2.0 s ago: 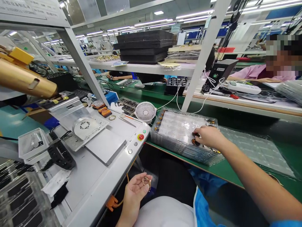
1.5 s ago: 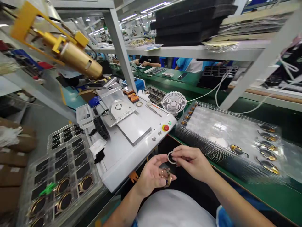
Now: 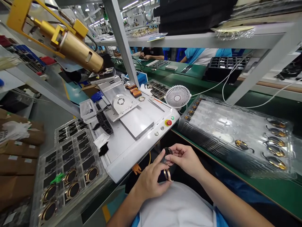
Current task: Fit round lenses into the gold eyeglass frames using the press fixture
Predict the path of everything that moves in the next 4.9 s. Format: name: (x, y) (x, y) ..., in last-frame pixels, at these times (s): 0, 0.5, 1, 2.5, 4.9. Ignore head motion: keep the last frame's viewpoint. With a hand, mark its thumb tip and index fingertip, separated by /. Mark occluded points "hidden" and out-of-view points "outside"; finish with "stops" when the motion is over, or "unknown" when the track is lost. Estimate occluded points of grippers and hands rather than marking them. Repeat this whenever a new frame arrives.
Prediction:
gold round frame: (168, 175) (158, 164) (160, 166) (147, 156) hidden
round black lens with ribbon cable: (168, 152) (163, 161) (161, 164) (148, 155) hidden
left hand: (168, 182)/(170, 169) (159, 172)/(155, 157) (162, 176)/(155, 159) (147, 162)/(142, 153) (158, 169)/(158, 160)
right hand: (164, 158)/(166, 154) (162, 163)/(167, 163) (158, 167)/(166, 160) (145, 147)/(153, 145) unknown

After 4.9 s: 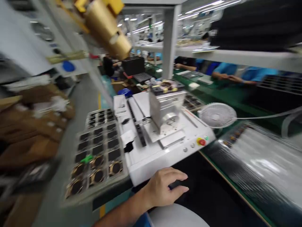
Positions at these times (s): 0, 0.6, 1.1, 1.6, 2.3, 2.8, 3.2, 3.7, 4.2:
gold round frame: (166, 84) (166, 84) (166, 84) (163, 85) (217, 123) (214, 156) (199, 151) (199, 178) (199, 185)
gold round frame: (97, 162) (95, 175) (121, 154) (101, 155) (162, 85) (167, 87) hidden hidden hidden
left hand: (188, 192)/(190, 181) (103, 171)/(103, 163) (118, 167)/(117, 166) (106, 155)/(101, 172) (167, 82)/(165, 91) (175, 104)/(169, 86) (172, 113)/(168, 94) (195, 189)/(189, 171) (202, 190)/(194, 173)

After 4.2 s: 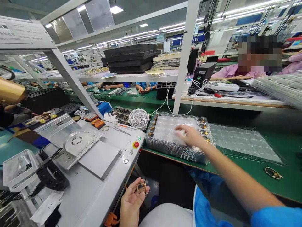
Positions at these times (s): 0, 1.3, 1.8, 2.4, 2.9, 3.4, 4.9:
gold round frame: (141, 188) (134, 216) (124, 215) (144, 205) (140, 206) (126, 198) (132, 196)
round black lens with ribbon cable: (201, 120) (132, 186) (120, 187) (126, 175) (133, 180) (134, 189) (130, 195)
left hand: (143, 190)/(139, 179) outside/(131, 186) outside/(124, 187) (154, 217)/(133, 181) (150, 219)/(139, 188) (130, 210)/(124, 192) (137, 207)/(128, 189)
right hand: (175, 136)/(175, 133) (138, 182)/(130, 188) (119, 149)/(121, 149) (126, 181)/(127, 174) (130, 188)/(134, 180) (131, 190)/(139, 188) (125, 198)/(137, 193)

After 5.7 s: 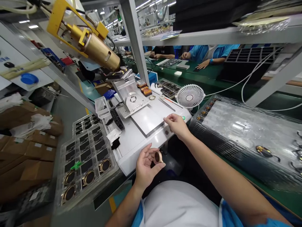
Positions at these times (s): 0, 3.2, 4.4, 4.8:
gold round frame: (69, 177) (99, 146) (120, 77) (120, 80)
left hand: (163, 163)/(152, 145) (93, 156)/(96, 157) (123, 75)/(120, 83) (119, 78)/(117, 86)
right hand: (160, 119)/(167, 122) (164, 100)/(167, 98) (129, 79)/(127, 78) (129, 81)/(131, 81)

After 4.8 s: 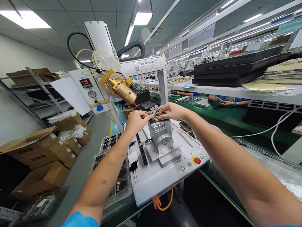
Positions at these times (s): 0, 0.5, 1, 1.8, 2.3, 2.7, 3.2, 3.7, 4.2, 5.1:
gold round frame: (158, 115) (174, 110) (200, 161) (199, 170) (199, 192) (204, 202) (194, 193) (191, 200) (196, 215) (173, 205)
gold round frame: (152, 117) (159, 116) hidden hidden hidden hidden hidden hidden hidden hidden
round black lens with ribbon cable: hidden hidden hidden outside outside outside outside outside (202, 191) (178, 182)
left hand: (152, 116)/(149, 120) (161, 116)/(160, 121) (169, 132)/(163, 117) (172, 174)/(173, 156) (189, 204)/(188, 189) (202, 209)/(201, 191) (191, 192)/(191, 183) (192, 198)/(191, 192) (194, 222)/(201, 194) (173, 208)/(175, 183)
right hand: (158, 118)/(159, 118) (172, 112)/(176, 113) (201, 165)/(201, 160) (198, 174)/(200, 156) (199, 199)/(197, 177) (200, 214)/(206, 197) (285, 209)/(281, 201) outside (210, 203)/(201, 197) (180, 151)/(182, 152)

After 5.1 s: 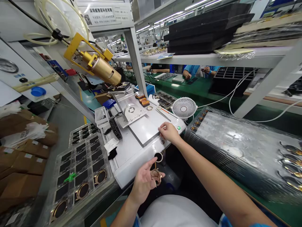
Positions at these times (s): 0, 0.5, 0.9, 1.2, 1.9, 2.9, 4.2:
gold round frame: (155, 178) (174, 179) (173, 180) (172, 178) (165, 169) (166, 172) (158, 160)
round black lens with ribbon cable: (159, 157) (165, 149) (173, 154) (174, 155) (166, 167) (167, 170) (157, 160)
left hand: (154, 182)/(156, 158) (177, 188)/(169, 156) (176, 191)/(175, 166) (176, 192)/(169, 162) (167, 180)/(160, 161) (169, 183)/(163, 164) (162, 167)/(152, 150)
right hand: (159, 127)/(161, 128) (164, 153)/(162, 148) (171, 156)/(171, 155) (172, 155)/(175, 158) (164, 169)/(172, 165) (162, 170)/(170, 172) (157, 160)/(163, 165)

